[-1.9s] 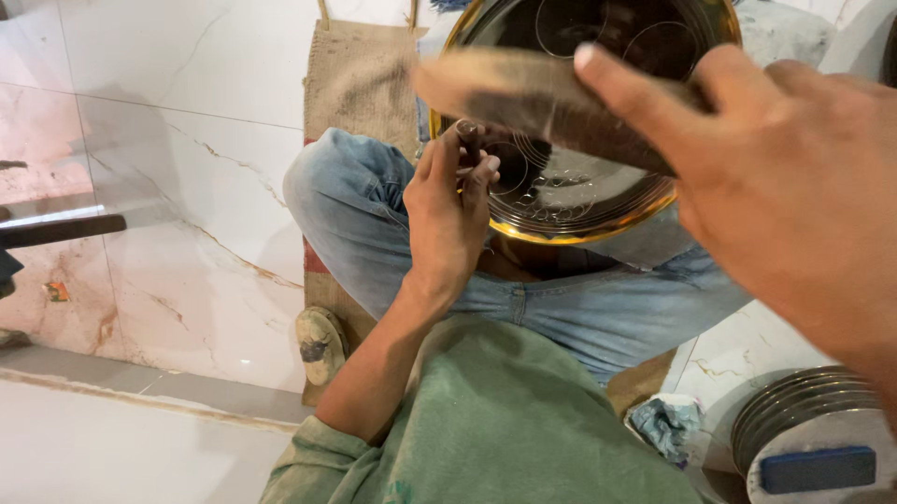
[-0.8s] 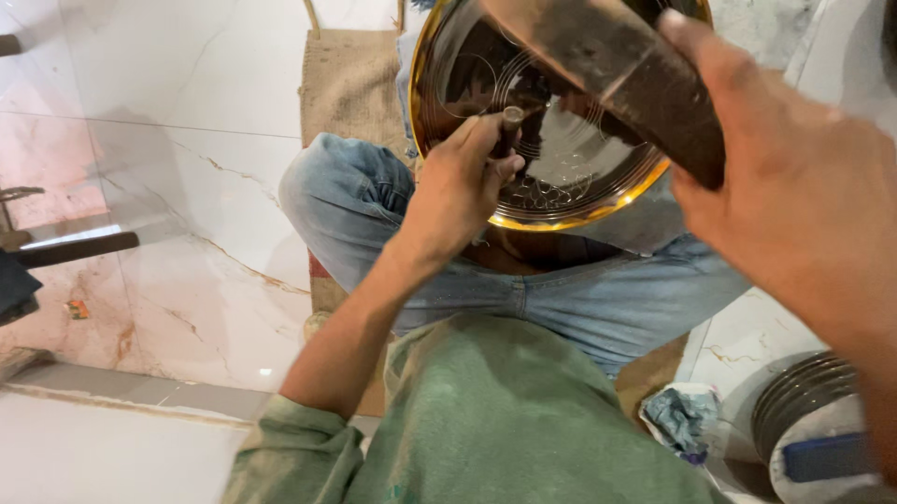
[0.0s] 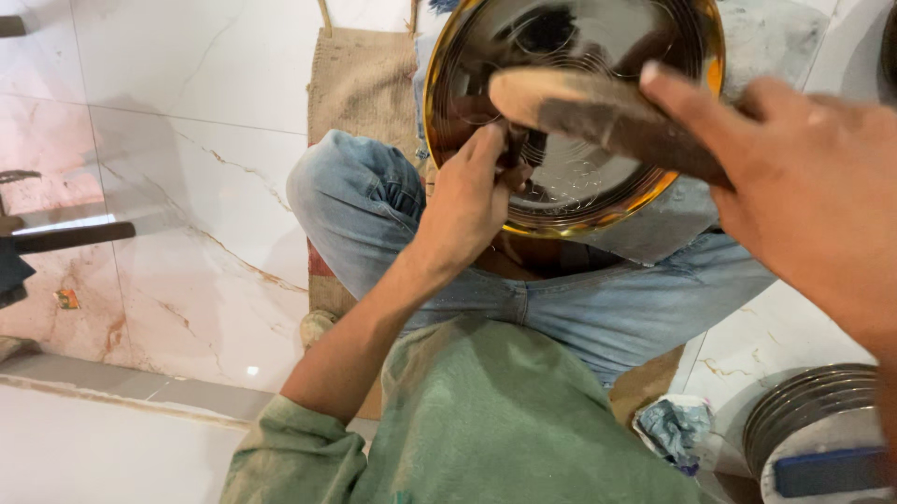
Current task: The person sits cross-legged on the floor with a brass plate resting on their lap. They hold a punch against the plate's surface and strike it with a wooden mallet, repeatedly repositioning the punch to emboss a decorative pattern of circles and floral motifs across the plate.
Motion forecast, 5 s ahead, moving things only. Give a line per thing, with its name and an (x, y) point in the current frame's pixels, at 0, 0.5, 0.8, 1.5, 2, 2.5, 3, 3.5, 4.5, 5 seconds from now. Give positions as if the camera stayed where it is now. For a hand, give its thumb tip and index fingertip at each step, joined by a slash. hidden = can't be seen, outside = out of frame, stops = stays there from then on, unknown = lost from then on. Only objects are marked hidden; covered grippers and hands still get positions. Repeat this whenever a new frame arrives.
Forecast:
wooden mallet stick: (659, 133) (602, 161) (603, 132) (621, 129) (746, 144) (722, 227) (879, 198) (808, 79) (714, 294) (753, 306)
metal punch: (507, 144) (458, 198) (458, 195) (483, 164) (556, 150) (466, 90) (524, 150) (526, 147) (645, 208) (652, 196)
left hand: (521, 164)/(511, 122) (491, 193)/(466, 175) (492, 185)/(466, 177) (515, 171)/(495, 170) (559, 176)/(570, 145) (511, 112)/(491, 84) (559, 165)/(537, 133) (560, 160)/(534, 141) (617, 221)/(667, 210) (616, 214)/(681, 193)
right hand: (692, 164)/(691, 54) (624, 165)/(508, 99) (592, 135)/(476, 78) (659, 136)/(538, 59) (762, 220)/(766, 120) (646, 257)/(746, 215) (719, 199)/(840, 158) (719, 163)/outside (689, 328)/(763, 291) (664, 335)/(808, 313)

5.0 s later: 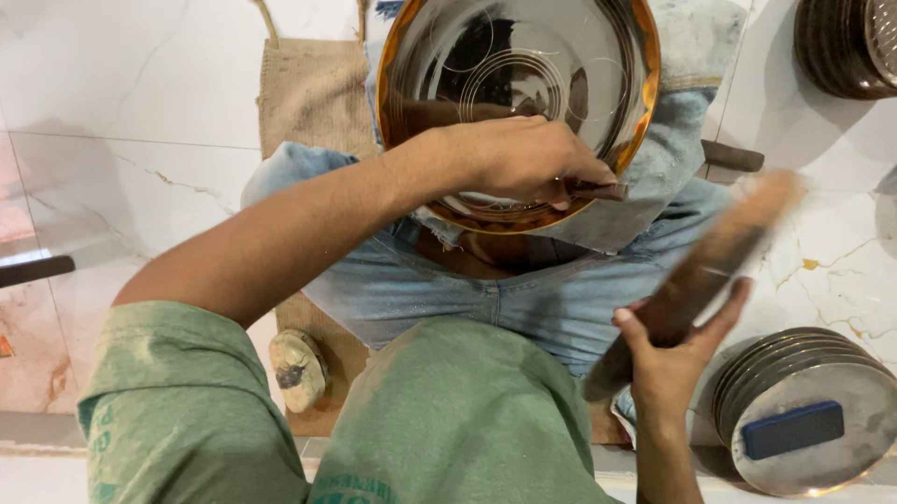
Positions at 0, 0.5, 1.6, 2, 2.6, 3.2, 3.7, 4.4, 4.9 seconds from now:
wooden mallet stick: (694, 284) (769, 216) (666, 115) (765, 156) (683, 267) (764, 198) (637, 112) (686, 137) (767, 192)
metal punch: (594, 189) (583, 162) (505, 127) (568, 143) (590, 157) (570, 147) (474, 137) (519, 133) (578, 136)
left hand: (563, 209)/(619, 185) (558, 183)/(595, 148) (521, 150)/(509, 112) (544, 168)/(582, 126) (559, 181)/(608, 145) (552, 174)/(582, 137) (508, 139)/(479, 117) (536, 141)/(539, 96) (559, 163)/(585, 119)
right hand: (619, 319)/(741, 286) (682, 265)/(778, 200) (723, 174)/(651, 67) (720, 221)/(791, 138) (613, 302)/(713, 268) (670, 247)/(742, 166) (695, 184)/(677, 88) (729, 178)/(753, 128) (702, 228)/(733, 193)

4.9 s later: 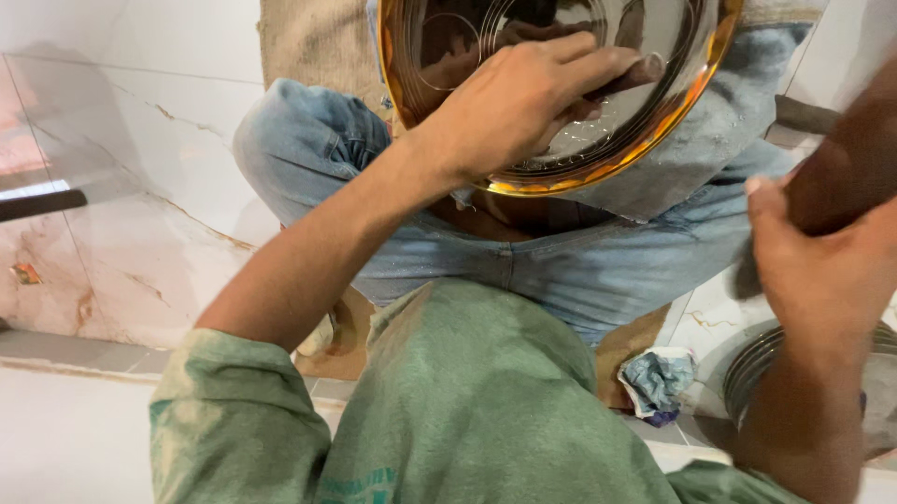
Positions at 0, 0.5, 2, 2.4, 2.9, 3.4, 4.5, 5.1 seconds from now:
wooden mallet stick: (848, 161) (736, 203) outside (858, 109) (799, 106) (779, 201) (703, 237) (697, 188)
metal punch: (624, 80) (635, 71) (521, 52) (618, 53) (621, 48) (444, 25) (327, 186) (528, 102)
left hand: (596, 113)/(635, 58) (600, 109)/(658, 66) (555, 71)/(526, 25) (595, 86)/(636, 22) (592, 87)/(633, 31) (475, 15)/outside (368, 190)/(330, 157) (550, 85)/(546, 65)
right hand: (756, 200)/(803, 160) (670, 249)/(766, 207) (801, 122)/(849, 46) (802, 174)/(885, 100) (777, 176)/outside (694, 226)/(813, 176) (657, 240)/(754, 212) (649, 203)/(725, 177)

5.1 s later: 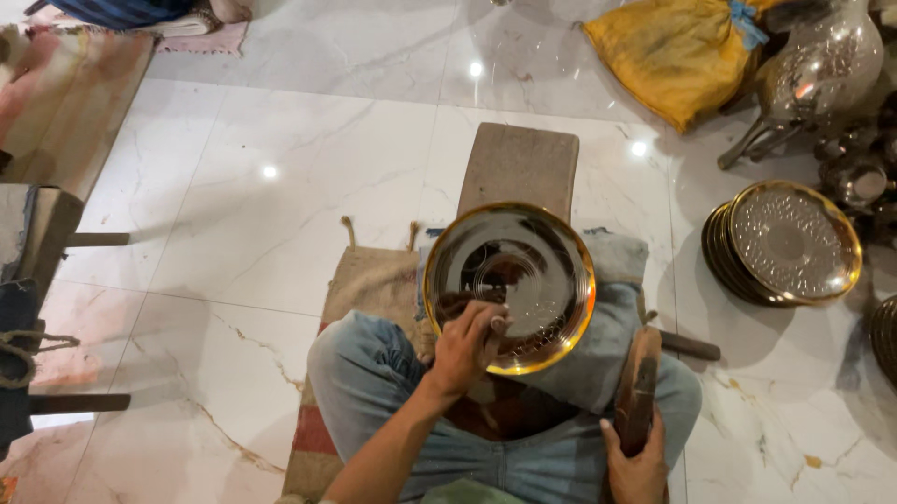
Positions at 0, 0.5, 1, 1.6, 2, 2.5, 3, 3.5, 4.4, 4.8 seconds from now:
wooden mallet stick: (635, 406) (645, 426) (686, 378) (600, 312) (616, 313) (644, 378) (692, 406) (656, 374) (576, 308) (568, 267)
metal punch: (495, 330) (501, 299) (534, 316) (480, 326) (484, 329) (542, 305) (563, 333) (553, 323) (482, 332) (475, 325)
left hand: (507, 322)/(502, 311) (509, 317)/(502, 282) (526, 335)/(546, 302) (500, 324)/(483, 318) (503, 326)/(487, 307) (536, 329)/(552, 299) (542, 346)/(579, 330) (541, 337)/(565, 317) (498, 328)/(479, 313) (497, 322)/(477, 316)
right hand: (603, 419)/(652, 397) (609, 429)/(646, 412) (638, 409)/(704, 363) (620, 327)/(538, 274) (597, 318)/(532, 259) (637, 411)/(667, 360) (641, 432)/(719, 399) (627, 410)/(670, 354) (611, 321)/(527, 278) (604, 310)/(538, 258)

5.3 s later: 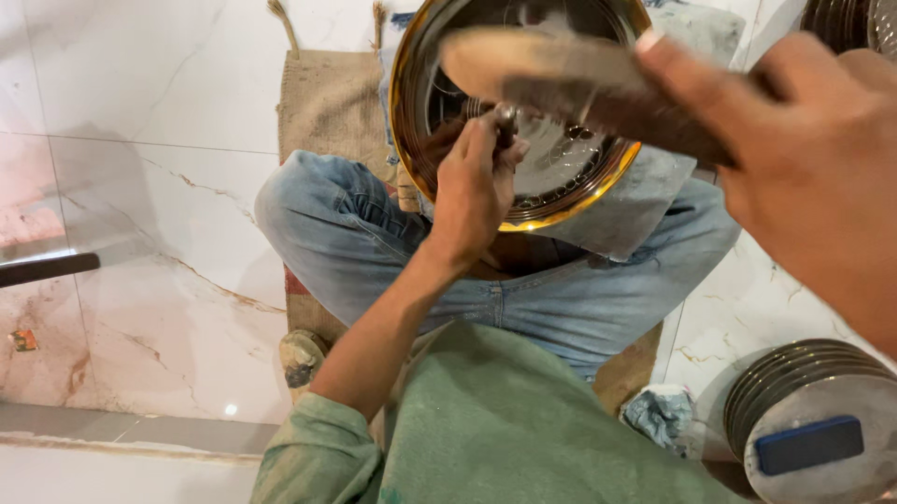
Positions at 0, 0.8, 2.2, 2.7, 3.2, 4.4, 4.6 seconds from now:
wooden mallet stick: (659, 109) (694, 204) hidden (679, 84) (644, 126) (690, 246) (725, 274)
metal punch: (503, 126) (560, 115) (462, 161) (467, 152) (507, 145) (577, 155) (582, 164)
left hand: (524, 147)/(509, 121) (557, 153)/(577, 107) (490, 166)/(468, 159) (498, 158)/(474, 144) (519, 166)/(516, 133) (555, 181)/(601, 139) (553, 185)/(601, 151)
right hand: (709, 145)/(653, 37) (668, 258)/(736, 197) unknown

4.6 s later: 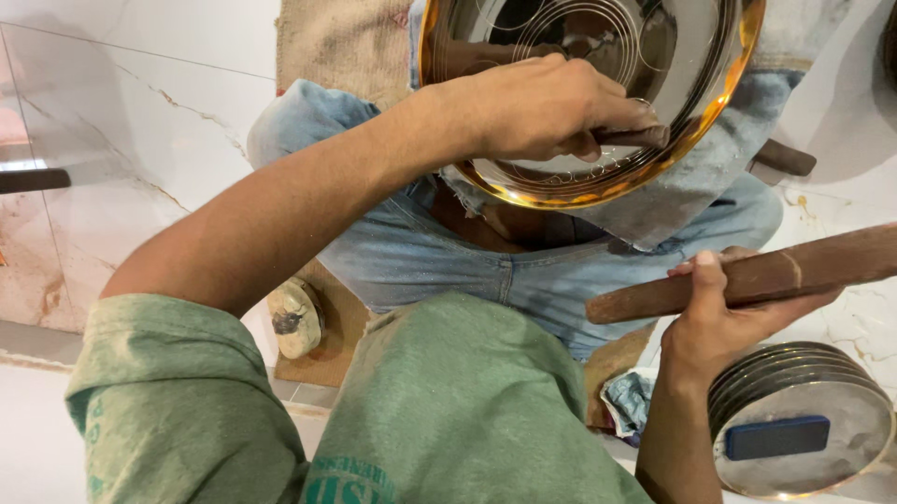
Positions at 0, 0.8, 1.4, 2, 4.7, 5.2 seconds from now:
wooden mallet stick: (757, 277) (792, 72) (678, 128) (764, 67) (636, 299) (636, 299)
metal punch: (631, 137) (561, 80) (486, 145) (497, 123) hidden (621, 63)
left hand: (592, 157)/(656, 124) (559, 118)/(571, 58) (514, 138)/(485, 118) (535, 121)/(509, 111) unknown
right hand: (679, 256)/(801, 245) (783, 138)/(809, 31) (719, 142)/(589, 56) (756, 132)/(675, 23) (731, 342)/(876, 338) (674, 326)/(815, 310)

